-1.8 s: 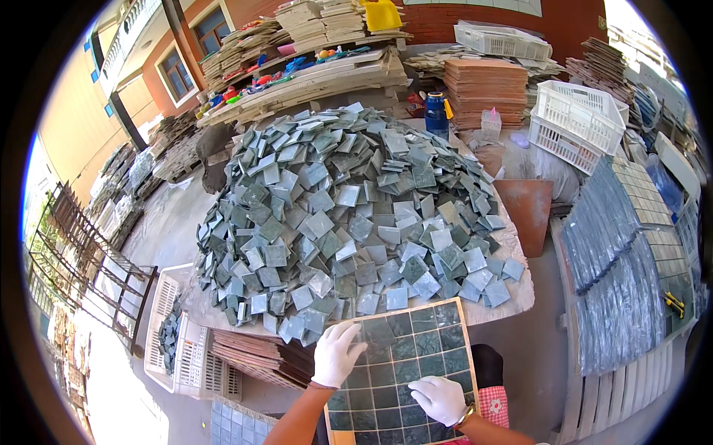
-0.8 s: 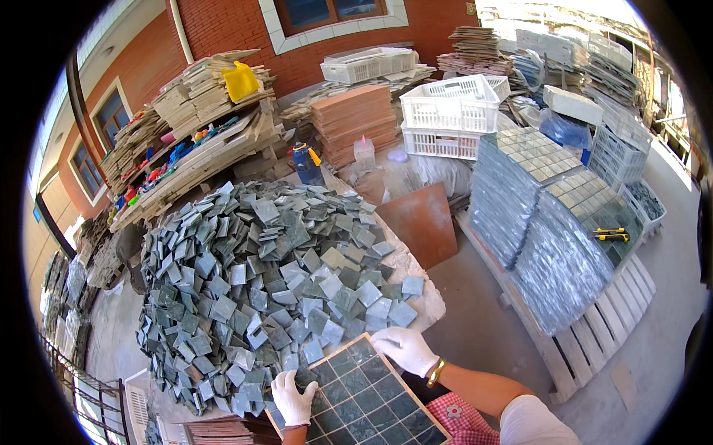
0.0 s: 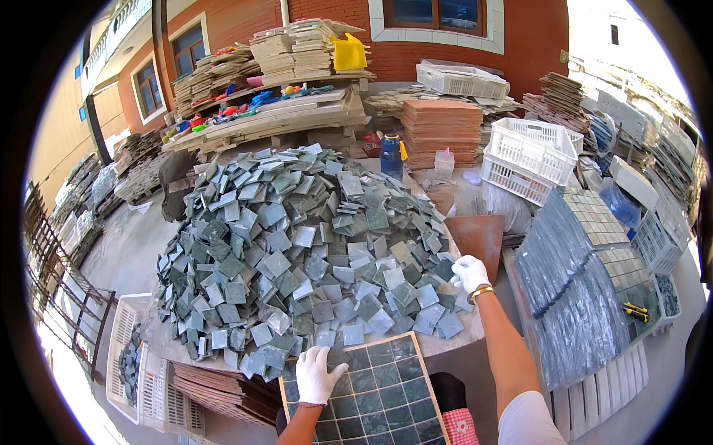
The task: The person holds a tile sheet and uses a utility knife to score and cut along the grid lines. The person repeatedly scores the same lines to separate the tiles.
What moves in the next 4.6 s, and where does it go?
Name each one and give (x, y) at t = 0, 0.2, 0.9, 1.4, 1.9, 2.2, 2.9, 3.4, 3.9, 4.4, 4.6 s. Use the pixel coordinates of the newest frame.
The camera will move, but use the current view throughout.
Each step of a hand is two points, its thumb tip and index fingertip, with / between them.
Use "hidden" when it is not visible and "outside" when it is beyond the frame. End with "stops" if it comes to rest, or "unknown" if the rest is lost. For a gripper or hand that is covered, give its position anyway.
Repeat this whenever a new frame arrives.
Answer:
dark green square tile: (456, 279) (425, 295) outside stops
left hand: (344, 367)/(327, 350) (337, 363)/(319, 344) outside outside (345, 436)/(323, 409) (332, 414)/(312, 390) (338, 443)/(325, 426) (366, 414)/(359, 406) (371, 416)/(366, 413) (371, 415)/(367, 412) (373, 409)/(371, 403)
right hand: (453, 267)/(453, 266) (439, 290)/(436, 283) outside outside (364, 437)/(353, 416) (366, 432)/(354, 407) (374, 395)/(371, 393) (375, 392)/(372, 382) (438, 250)/(441, 240) (441, 246)/(444, 243) (444, 238)/(445, 237)

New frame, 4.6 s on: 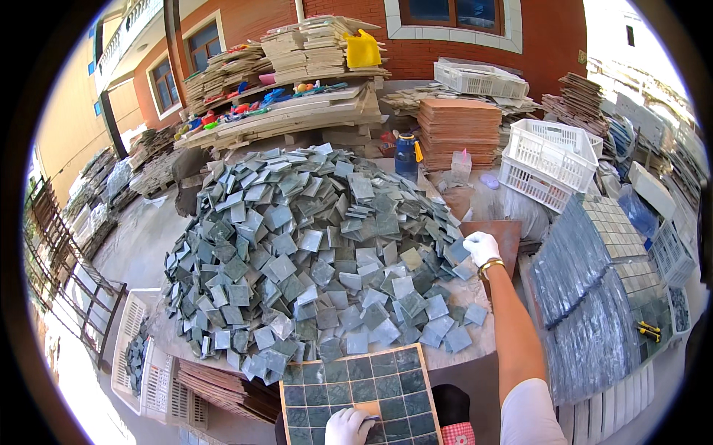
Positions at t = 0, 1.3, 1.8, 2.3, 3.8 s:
near-black square tile: (465, 244) (373, 407) stops
left hand: (375, 418)/(373, 412) (342, 404)/(340, 387) outside/(398, 423) (336, 406)/(322, 382) (166, 388)/(172, 379)
right hand: (461, 245)/(463, 244) (380, 407)/(373, 387) (423, 317)/(413, 308) outside/(345, 423) (427, 319)/(427, 296)

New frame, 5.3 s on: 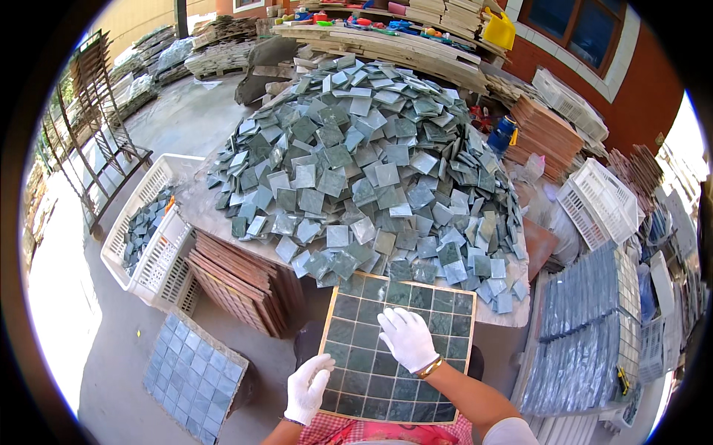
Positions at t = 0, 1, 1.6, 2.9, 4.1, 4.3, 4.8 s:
left hand: (325, 372)/(327, 357) (297, 346)/(297, 332) (342, 270)/(339, 236) (373, 333)/(374, 298) (268, 391)/(257, 373) (262, 380)/(251, 360) (270, 372)/(260, 351)
right hand: (381, 334)/(382, 318) (353, 323)/(365, 288) (346, 280)/(343, 248) (442, 373)/(468, 351) (426, 427)/(459, 385) (452, 416)/(471, 389) (453, 403)/(465, 388)

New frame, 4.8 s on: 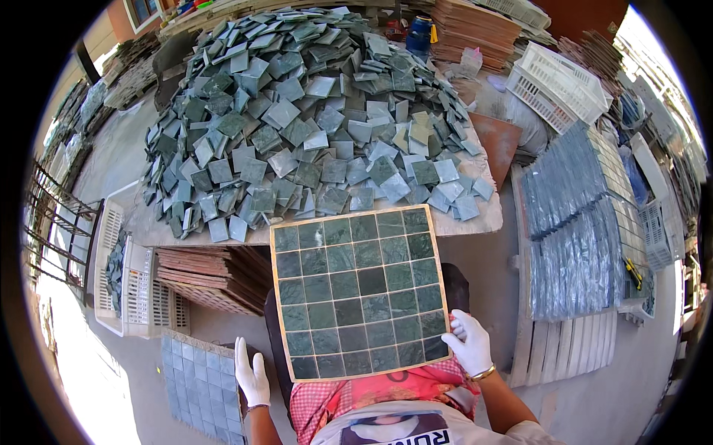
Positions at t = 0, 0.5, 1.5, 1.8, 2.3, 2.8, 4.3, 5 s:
orange grid tray: hidden (198, 299) (192, 303) (182, 322) (153, 334) (145, 262) (374, 300) (371, 294)
tray filled with green tiles: (361, 296) (349, 299) (281, 276) stops
left hand: (256, 356)/(241, 339) (241, 296)/(217, 284) (222, 301)/(224, 302) (171, 341)/(174, 335) outside/(171, 411) outside/(157, 326) (305, 328)/(310, 318) (298, 319)/(304, 317)
right hand: (446, 334)/(454, 315) (461, 322)/(462, 308) (483, 294)/(486, 281) (466, 274)/(466, 258) (260, 361)/(230, 336) (263, 369)/(219, 326) (462, 318)/(464, 299) (628, 273)/(629, 254)

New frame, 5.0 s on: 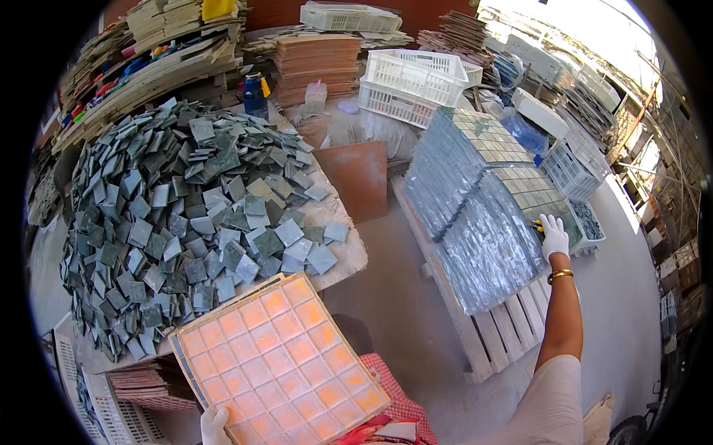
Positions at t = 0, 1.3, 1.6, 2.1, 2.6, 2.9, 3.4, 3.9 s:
yellow and black utility knife: (539, 227) (321, 403) (323, 404) (318, 404) (313, 407) (309, 405) (305, 410) (302, 417)
left hand: (225, 405)/(231, 402) (239, 416)/(239, 406) stops
right hand: (549, 234)/(543, 215) (313, 397)/(299, 370) (315, 396)/(302, 367) (311, 398)/(303, 367) (305, 400)/(298, 370) (300, 399)/(296, 368) (295, 402)/(289, 371) (295, 410)/(287, 381)

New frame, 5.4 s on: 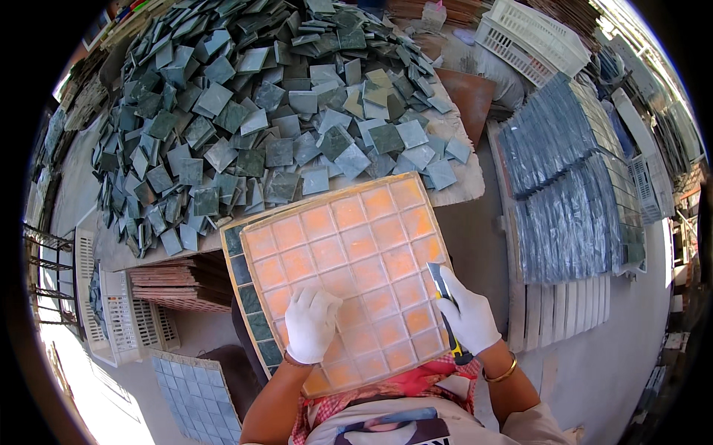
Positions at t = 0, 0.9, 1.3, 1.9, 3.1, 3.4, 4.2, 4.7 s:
yellow and black utility knife: (449, 313) (448, 300) (445, 302) (437, 312) (438, 328) (418, 324) (437, 310) (454, 307)
left hand: (335, 304)/(337, 303) (351, 305)/(336, 308) (350, 303)/(335, 307) (350, 301)/(336, 307) (341, 297)/(334, 301) (344, 296)/(336, 301) (336, 296)/(333, 298) (410, 282)/(408, 275)
right hand: (441, 300)/(445, 267) (439, 295)/(433, 261) (437, 298)/(428, 264) (426, 300)/(427, 267) (426, 314)/(428, 280) (408, 314)/(410, 281) (425, 299)/(427, 268) (447, 295)/(453, 259)

